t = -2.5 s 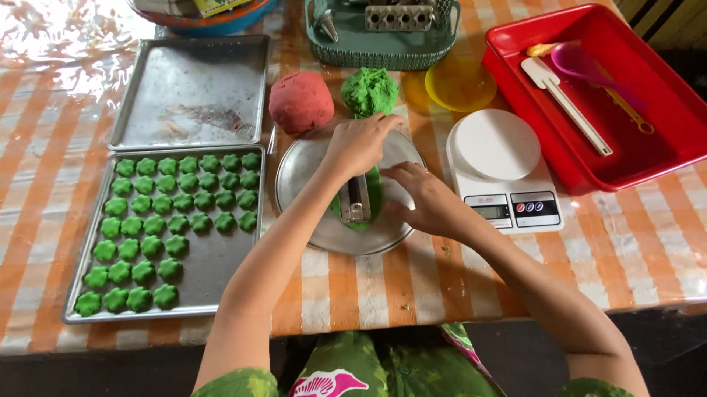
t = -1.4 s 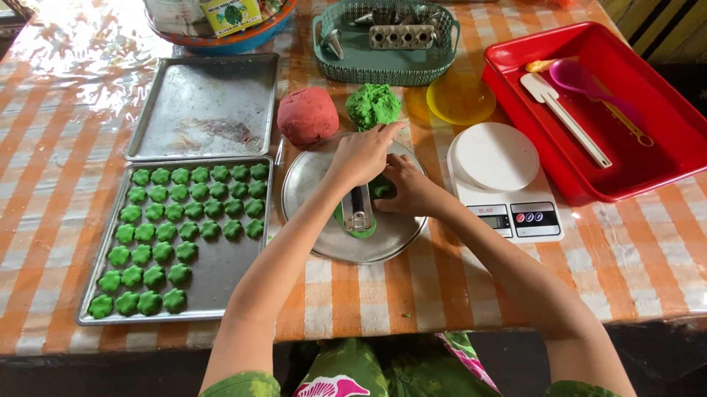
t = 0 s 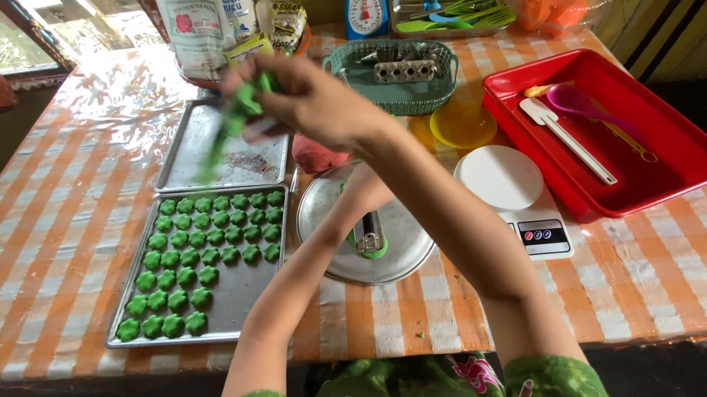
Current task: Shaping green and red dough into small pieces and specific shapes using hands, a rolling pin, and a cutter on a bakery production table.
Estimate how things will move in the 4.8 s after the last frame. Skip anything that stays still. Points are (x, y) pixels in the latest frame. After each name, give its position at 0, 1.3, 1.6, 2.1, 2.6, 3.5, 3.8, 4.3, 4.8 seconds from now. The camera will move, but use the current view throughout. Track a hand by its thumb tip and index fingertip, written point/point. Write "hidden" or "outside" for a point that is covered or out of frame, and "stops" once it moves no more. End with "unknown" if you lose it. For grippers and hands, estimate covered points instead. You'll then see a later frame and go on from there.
metal cookie cutter with black handle: (369, 229) (371, 224) (370, 229) (366, 209) (366, 209) (368, 222) (372, 219) (369, 217) (373, 224)
long green dough scrap strip: (351, 236) (351, 236) (351, 236) (351, 236) (344, 206) (427, 126) (425, 146) (434, 158) (442, 179)
left hand: (395, 176)/(395, 180) (399, 176)/(400, 169) (396, 166)/(405, 155) (343, 207)/(350, 169) (335, 217)/(335, 210) (422, 111)/(434, 105) (399, 144)/(401, 139) (381, 153)/(386, 152) (381, 183)/(402, 163)
right hand: (264, 101)/(235, 93) (400, 128)/(387, 120) (385, 218)/(359, 219) (388, 215)/(358, 217) (385, 215)/(360, 216) (406, 220)/(363, 216) (402, 229)/(371, 215) (412, 193)/(406, 197) (403, 186)/(397, 162)

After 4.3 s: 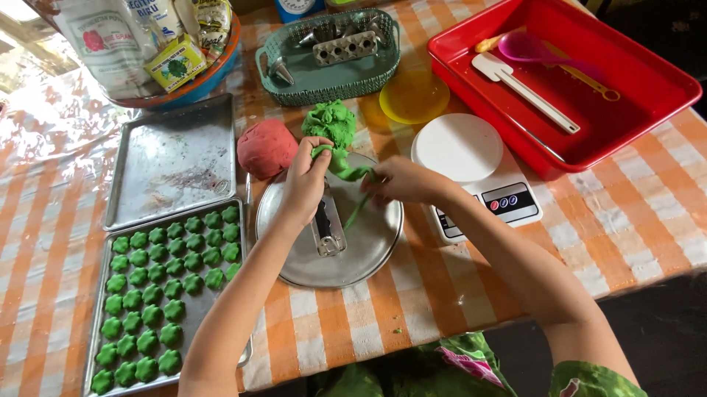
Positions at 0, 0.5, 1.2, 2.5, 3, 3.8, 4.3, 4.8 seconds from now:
metal cookie cutter with black handle: (326, 223) (331, 230) (333, 234) stops
long green dough scrap strip: (348, 171) (364, 192) (365, 177) (349, 191) (356, 198) hidden hidden (356, 182)
left hand: (324, 154)/(329, 151) (331, 185)/(347, 161) (327, 182)/(354, 161) stops
right hand: (366, 189)/(362, 194) (355, 184)/(343, 160) (359, 194)/(349, 172) (345, 221)/(344, 215) (355, 210)/(348, 204) (351, 213)/(340, 203) stops

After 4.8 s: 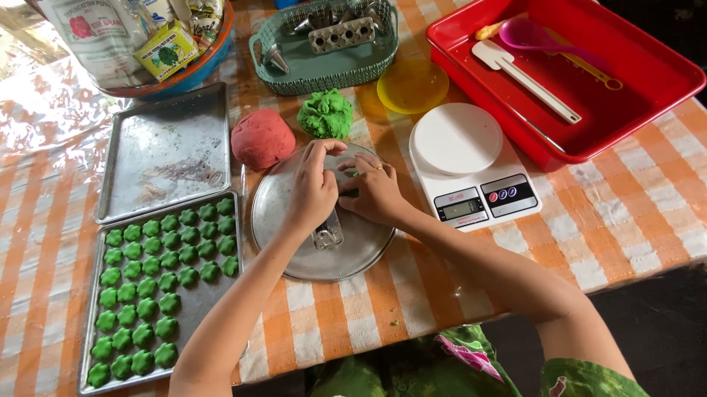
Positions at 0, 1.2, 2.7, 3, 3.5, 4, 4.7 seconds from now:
metal cookie cutter with black handle: (326, 228) (314, 205) (270, 109) (344, 12) (330, 57) stops
green dough flower: hidden hidden (311, 181) (311, 181) (311, 181) (320, 181) (168, 313)
left hand: (319, 173)/(344, 150) (338, 174)/(351, 158) (340, 258)/(300, 202) (337, 263)/(299, 202) (309, 206)/(302, 188) (317, 181)/(321, 164) (170, 320)/(169, 305)
right hand: (343, 202)/(335, 196) (354, 148)/(365, 148) (278, 122)/(246, 26) (354, 47)/(329, 3) (351, 80)/(346, 75) (372, 205)/(371, 202) (377, 210)/(367, 201)

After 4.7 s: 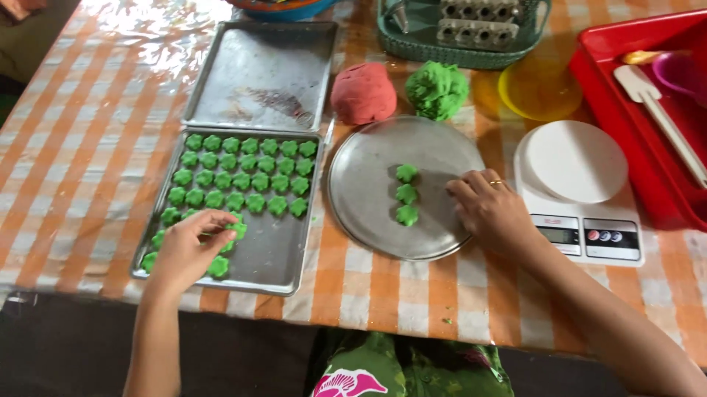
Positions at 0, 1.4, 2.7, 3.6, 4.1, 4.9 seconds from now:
green dough flower: (235, 229) (254, 223) stops
green dough flower: (405, 173) (412, 176) (249, 247) stops
green dough flower: (407, 194) (407, 194) (407, 194) (412, 196) (358, 201) (243, 270)
left hand: (233, 237)/(236, 222) (402, 173)/(414, 166) (243, 245)/(246, 239) (401, 201)/(411, 187) (358, 212)/(366, 206) (235, 262)/(237, 251)

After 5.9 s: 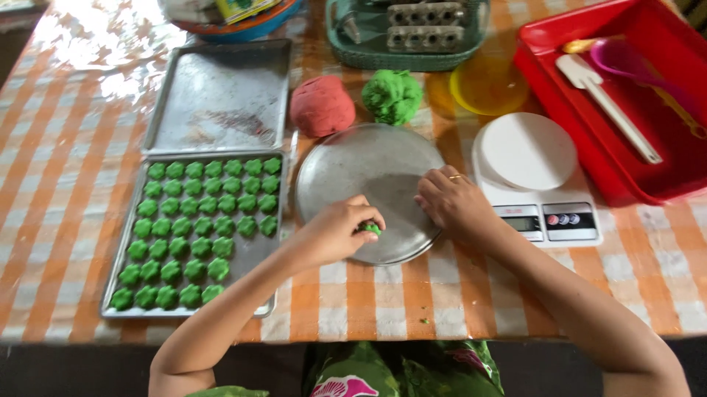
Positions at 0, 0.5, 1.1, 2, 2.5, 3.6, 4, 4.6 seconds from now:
white spatula: (606, 106) (606, 106) (606, 106) (606, 106) (604, 90) (660, 47) (469, 93) (426, 121)
green dough flower: (370, 228) (243, 249) stops
left hand: (371, 239)/(377, 228) (237, 246)/(243, 239) (243, 249)/(243, 240) (415, 84)/(403, 72) (414, 54)/(412, 75) (393, 82)/(385, 68) (402, 113)/(383, 81) (384, 85)/(380, 77)
right hand: (419, 197)/(425, 195) (421, 197)/(429, 197) (420, 197)/(429, 197) (420, 191)/(427, 194) (615, 115)/(628, 102) (659, 114)/(667, 105) (493, 153)/(483, 115) (441, 151)/(435, 121)

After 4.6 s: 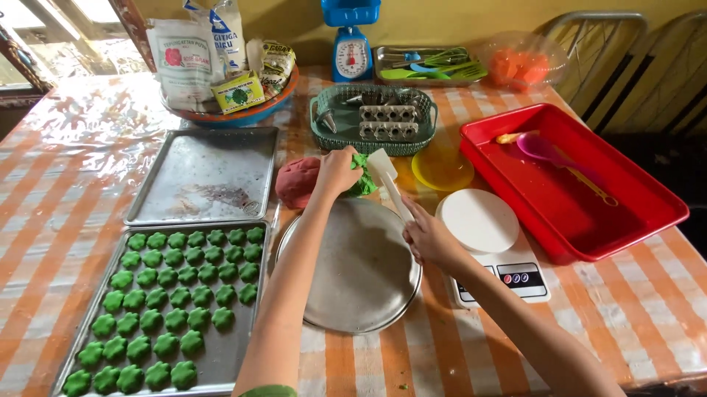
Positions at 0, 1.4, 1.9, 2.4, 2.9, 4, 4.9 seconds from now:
white spatula: (395, 198) (384, 195) (437, 144) (576, 134) (583, 159) (400, 167) (381, 187)
small green dough lump: hidden (346, 153) (414, 107) (491, 218) (483, 217) stops
left hand: (358, 169)/(355, 162) (359, 162)/(349, 159) (423, 124)/(428, 101) (485, 228)/(497, 207) (400, 189)/(416, 204) (356, 190)/(346, 180) (344, 177)/(340, 184)
right hand: (410, 224)/(403, 199) (388, 217)/(386, 198) (448, 189)/(442, 157) (590, 161)/(587, 135) (615, 186)/(600, 174) (447, 195)/(421, 166) (409, 211)/(392, 193)

